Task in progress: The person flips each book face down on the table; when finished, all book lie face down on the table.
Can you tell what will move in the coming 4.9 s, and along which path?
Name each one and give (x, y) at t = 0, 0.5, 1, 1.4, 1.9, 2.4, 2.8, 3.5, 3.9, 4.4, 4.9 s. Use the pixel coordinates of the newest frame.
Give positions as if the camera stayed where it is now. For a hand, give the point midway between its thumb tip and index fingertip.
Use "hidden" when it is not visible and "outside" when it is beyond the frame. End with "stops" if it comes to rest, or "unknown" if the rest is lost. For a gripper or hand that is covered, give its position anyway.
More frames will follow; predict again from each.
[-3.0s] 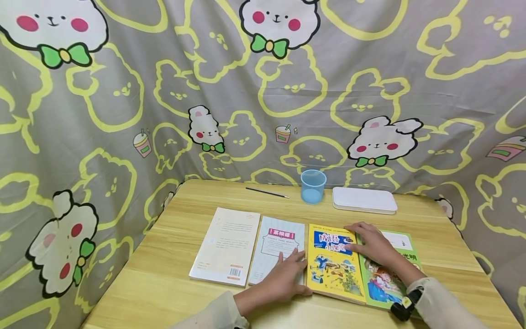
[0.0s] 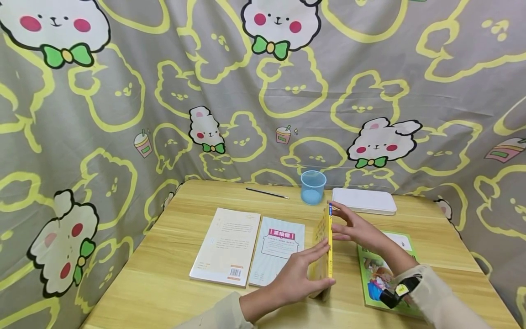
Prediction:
yellow book: (325, 250) (327, 251) (331, 251) (337, 253) (338, 255) (336, 256) (335, 258) stops
left hand: (335, 264) (336, 267) (336, 275) (339, 277) (335, 279) (333, 282) stops
right hand: (331, 213) (333, 214) (339, 215) (346, 218) (352, 222) (355, 229) (354, 231) (354, 237) stops

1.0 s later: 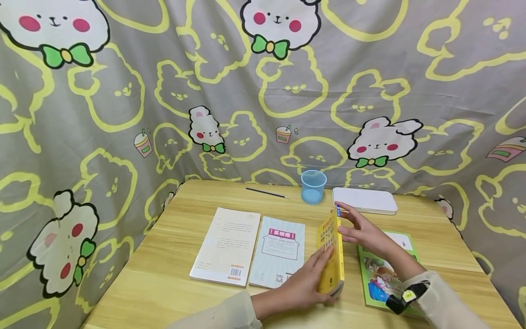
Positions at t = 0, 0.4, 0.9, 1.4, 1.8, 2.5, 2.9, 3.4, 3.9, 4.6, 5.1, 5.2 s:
left hand: (336, 276) (339, 277) (336, 279) (333, 282) stops
right hand: (339, 215) (347, 218) (352, 222) (355, 228) (354, 231) (354, 237) (353, 240) (353, 240) (354, 240) (373, 237) (399, 238) (401, 238)

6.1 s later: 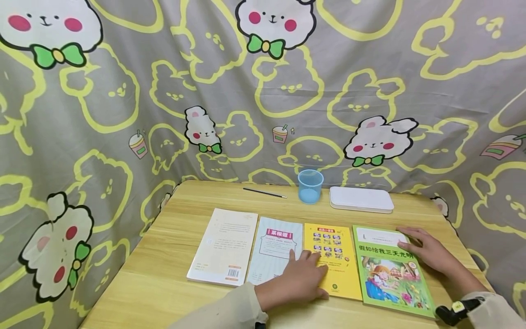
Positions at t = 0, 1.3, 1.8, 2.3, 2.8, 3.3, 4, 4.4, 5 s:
left hand: (332, 287) (369, 294) (369, 295) (371, 297) (378, 291) (382, 279) (377, 268) (376, 269) (381, 268)

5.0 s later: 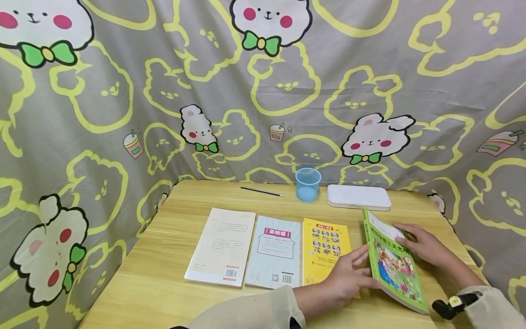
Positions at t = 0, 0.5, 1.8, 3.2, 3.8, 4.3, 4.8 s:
green book: (394, 260) (392, 258) (381, 248) (382, 245) (387, 248) (393, 253) (399, 258)
left hand: (379, 266) (383, 263) (389, 255) (393, 269) (398, 273) (406, 278) (411, 287)
right hand: (396, 233) (386, 224) (383, 204) (392, 203) (396, 206) (406, 212) (412, 217)

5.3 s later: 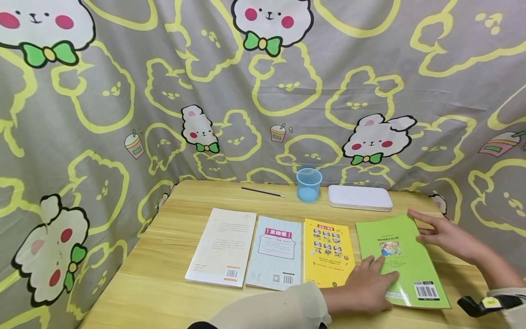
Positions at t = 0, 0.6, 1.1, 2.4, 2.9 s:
left hand: (402, 294) (394, 300) (395, 300) (395, 301) (393, 304)
right hand: (415, 224) (412, 233) stops

